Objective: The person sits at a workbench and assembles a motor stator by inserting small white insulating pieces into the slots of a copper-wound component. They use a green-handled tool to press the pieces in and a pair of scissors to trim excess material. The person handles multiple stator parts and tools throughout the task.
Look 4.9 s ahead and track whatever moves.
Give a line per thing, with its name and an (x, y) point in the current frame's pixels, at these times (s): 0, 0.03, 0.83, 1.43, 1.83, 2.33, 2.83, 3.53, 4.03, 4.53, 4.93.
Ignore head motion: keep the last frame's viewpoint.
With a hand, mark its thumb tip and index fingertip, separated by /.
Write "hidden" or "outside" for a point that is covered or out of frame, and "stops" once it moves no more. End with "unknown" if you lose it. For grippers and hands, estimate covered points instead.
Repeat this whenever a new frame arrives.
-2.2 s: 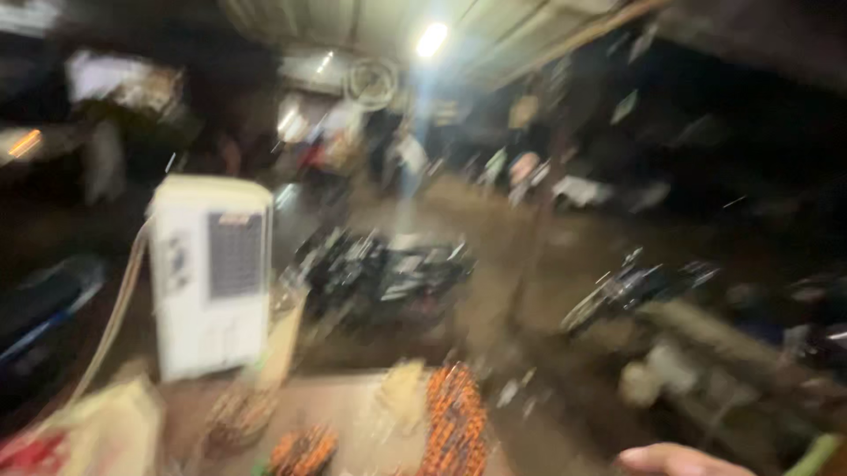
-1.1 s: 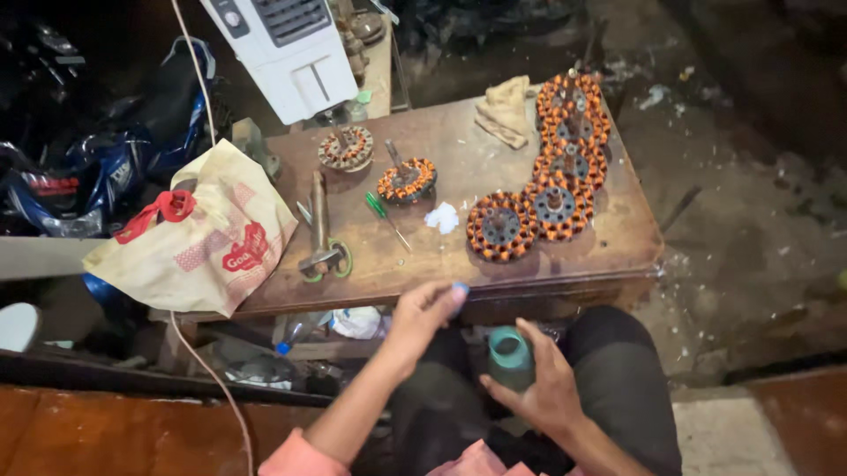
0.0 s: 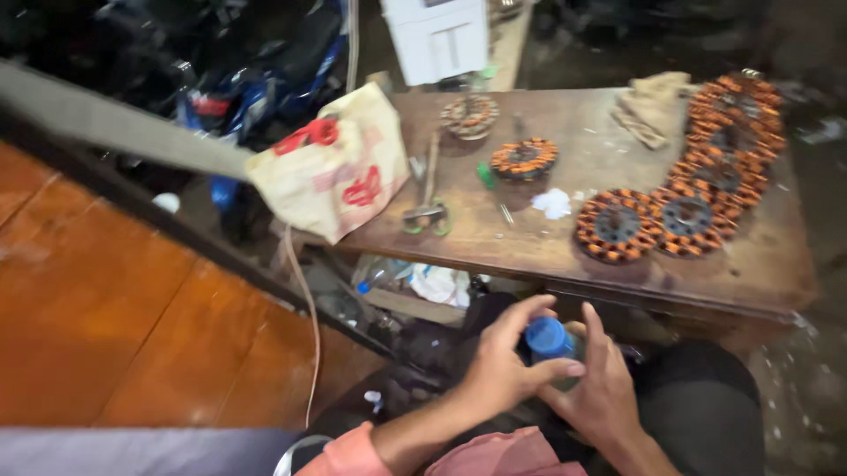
green plastic bottle: (557, 358) (558, 361) (408, 299) (431, 296) (431, 300) stops
blue bottle cap: (547, 336) (541, 338) (359, 319) (418, 324) (419, 327) stops
copper-wound stator with shaft: (617, 225) (617, 225) (617, 225) (617, 225) (617, 225) (617, 225) (617, 225) (617, 225) (587, 226) (558, 246) (520, 255)
left hand: (570, 370)/(545, 298) (573, 369)/(546, 298) (375, 317)/(352, 309) (432, 323)/(401, 315) (473, 164)/(451, 134) (448, 96)/(435, 93) (450, 95)/(438, 99) (491, 144)/(478, 130) (509, 213)/(495, 195) (519, 222)/(520, 195) (518, 260)/(510, 245)
right hand: (535, 381)/(594, 305) (534, 382)/(590, 305) (546, 395)/(570, 342) (557, 404)/(566, 373) (415, 434)/(415, 420) (403, 381)/(419, 382) (421, 371)/(431, 370) (504, 348)/(495, 332) (598, 190)/(602, 221) (581, 192)/(576, 224) (548, 204)/(553, 214)

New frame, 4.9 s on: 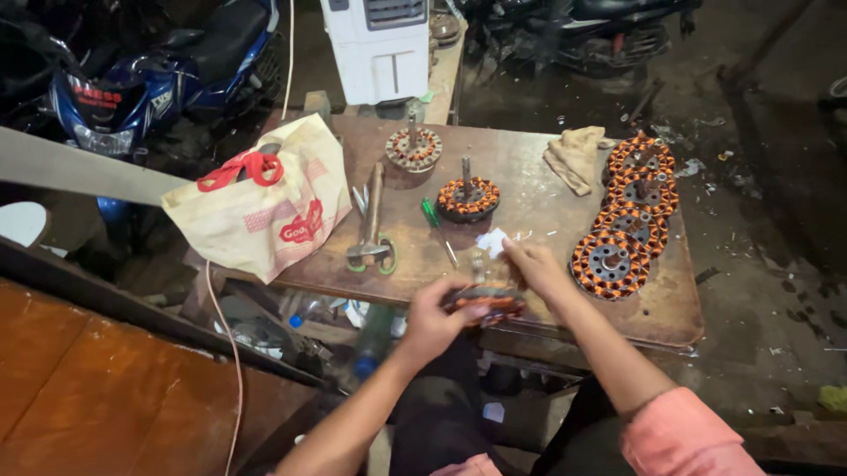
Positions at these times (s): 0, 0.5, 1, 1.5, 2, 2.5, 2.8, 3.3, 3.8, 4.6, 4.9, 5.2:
copper-wound stator with shaft: (484, 303) (436, 342) (466, 340) (509, 294) (536, 297) (525, 301) (532, 302) (532, 300) (527, 299) (514, 298) (518, 294) (528, 298)
green-handled screwdriver: (438, 229) (438, 229) (445, 224) (605, 251) (617, 281) (628, 313) (628, 287) (628, 286) (596, 324) (588, 265) stops
bunch of white insulating papers: (492, 242) (508, 249) (541, 264) stops
small white insulating piece: hidden hidden hidden hidden hidden hidden hidden hidden hidden hidden (543, 270) (562, 298)
left hand: (484, 310)/(475, 293) (437, 347)/(427, 330) (467, 346)/(457, 328) (511, 306)/(501, 286) (541, 311)/(538, 282) (529, 308)/(529, 286) (527, 309)/(535, 281) (529, 307)/(538, 282) (526, 308)/(534, 284) (510, 306)/(511, 279) (514, 302)/(516, 276) (526, 304)/(534, 279)
right hand: (506, 248)/(508, 255) (509, 263)/(507, 249) (450, 250)/(459, 246) (558, 264)/(557, 257) (560, 294)/(566, 287) (560, 303)/(574, 296) (568, 292)/(580, 287) (566, 291)/(575, 290) (548, 302)/(559, 301) (545, 276)/(551, 270) (547, 275)/(551, 271) (570, 308)/(573, 295)

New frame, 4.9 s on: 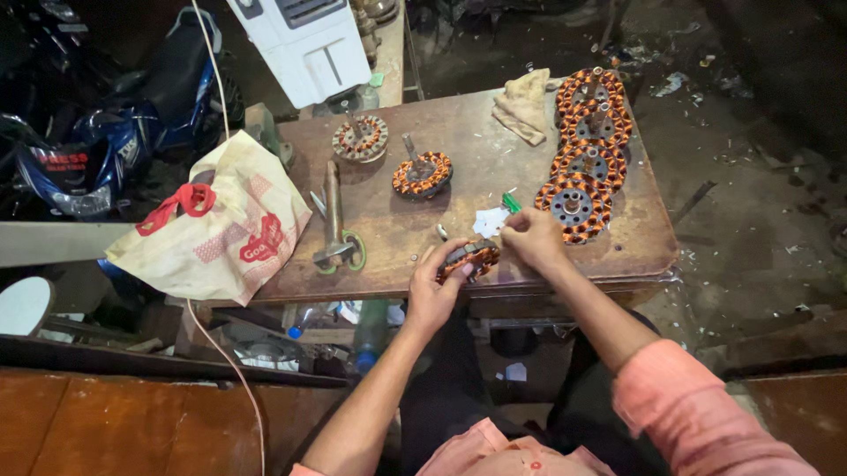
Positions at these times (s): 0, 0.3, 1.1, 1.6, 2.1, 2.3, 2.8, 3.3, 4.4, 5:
copper-wound stator with shaft: (468, 259) (479, 260) (477, 259) (474, 258) (474, 259) (478, 256) (477, 257) (469, 251) (477, 255) (482, 273)
small white insulating piece: (502, 227) (513, 251) (489, 254) (488, 252) (487, 252) (490, 252) (489, 252) (489, 246) (490, 253) (489, 274)
left hand: (467, 268)/(463, 243) (479, 267)/(480, 241) (480, 261)/(481, 245) (481, 259)/(478, 243) (483, 259)/(479, 242) (484, 260)/(480, 241) (482, 259)/(479, 241) (481, 255)/(480, 239) (484, 262)/(482, 239) (483, 286)/(479, 258)
right hand: (506, 231)/(510, 226) (523, 260)/(522, 247) (503, 261)/(499, 250) (501, 264)/(494, 253) (502, 266)/(492, 254) (504, 265)/(495, 254) (502, 270)/(491, 255) (503, 267)/(495, 250) (501, 258)/(502, 248) (498, 279)/(498, 252)

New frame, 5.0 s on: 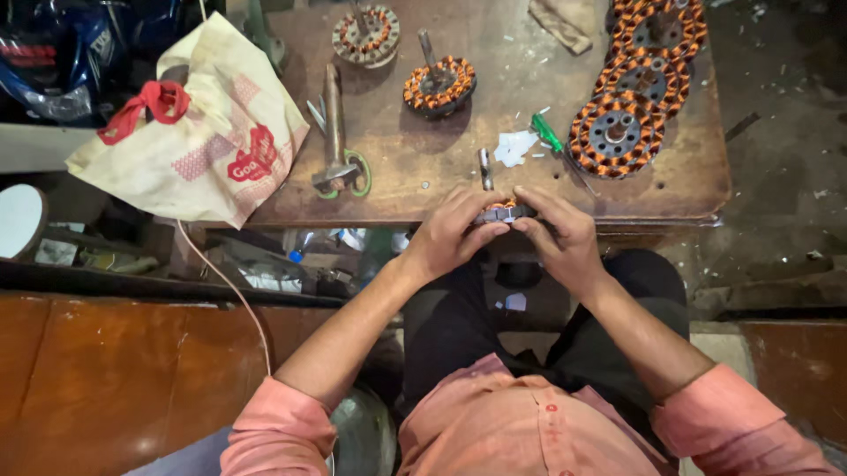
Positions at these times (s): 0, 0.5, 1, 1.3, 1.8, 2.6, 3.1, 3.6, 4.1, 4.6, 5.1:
copper-wound stator with shaft: (500, 214) (493, 223) (503, 210) (508, 216) (515, 211) (492, 200) stops
green-handled screwdriver: (559, 148) (559, 148) (559, 148) (559, 148) (559, 148) (520, 138) (606, 164) (580, 139) (556, 141) (611, 167) (604, 160)
left hand: (501, 230)/(499, 196) (498, 238)/(487, 211) (495, 224)/(502, 197) (493, 229)/(495, 204) (513, 219)/(517, 193) (494, 203)/(485, 180) (503, 202)/(495, 173) (502, 202)/(498, 171) (502, 198)/(499, 172) (496, 199)/(499, 166) (496, 204)/(506, 174)
right hand: (517, 221)/(521, 190) (507, 229)/(511, 204) (521, 216)/(528, 191) (519, 226)/(530, 196) (526, 217)/(536, 192) (525, 138)/(533, 136) (579, 168)/(587, 159) (535, 170)/(559, 139) (518, 168)/(534, 159) (551, 175)/(566, 168) (555, 172)/(565, 162)

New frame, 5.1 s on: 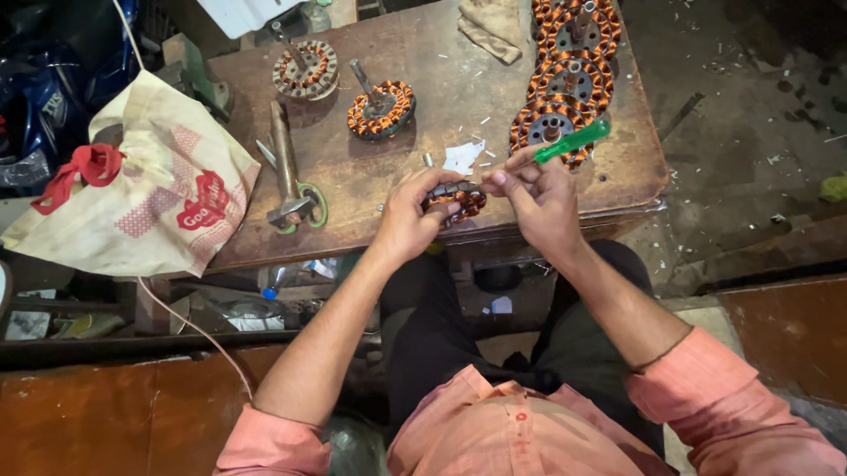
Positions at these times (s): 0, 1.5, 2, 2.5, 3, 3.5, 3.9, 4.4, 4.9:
green-handled screwdriver: (548, 153) (563, 152) (555, 154) (521, 182) (518, 134) (491, 134) stops
left hand: (454, 209)/(458, 179) (462, 200)/(465, 172) (462, 199)/(466, 170) (460, 198)/(469, 170) (437, 204)/(432, 176) (436, 209)/(431, 181) (436, 207)/(429, 179) (478, 163)/(481, 153) (475, 164)/(476, 154)
right hand: (504, 171)/(511, 160) (510, 169)/(525, 159) (508, 173)/(517, 161) (487, 184)/(495, 182) (515, 170)/(516, 155) (467, 168)/(481, 161) (466, 166)/(476, 160) (491, 163)/(481, 163) (495, 159)/(487, 146)

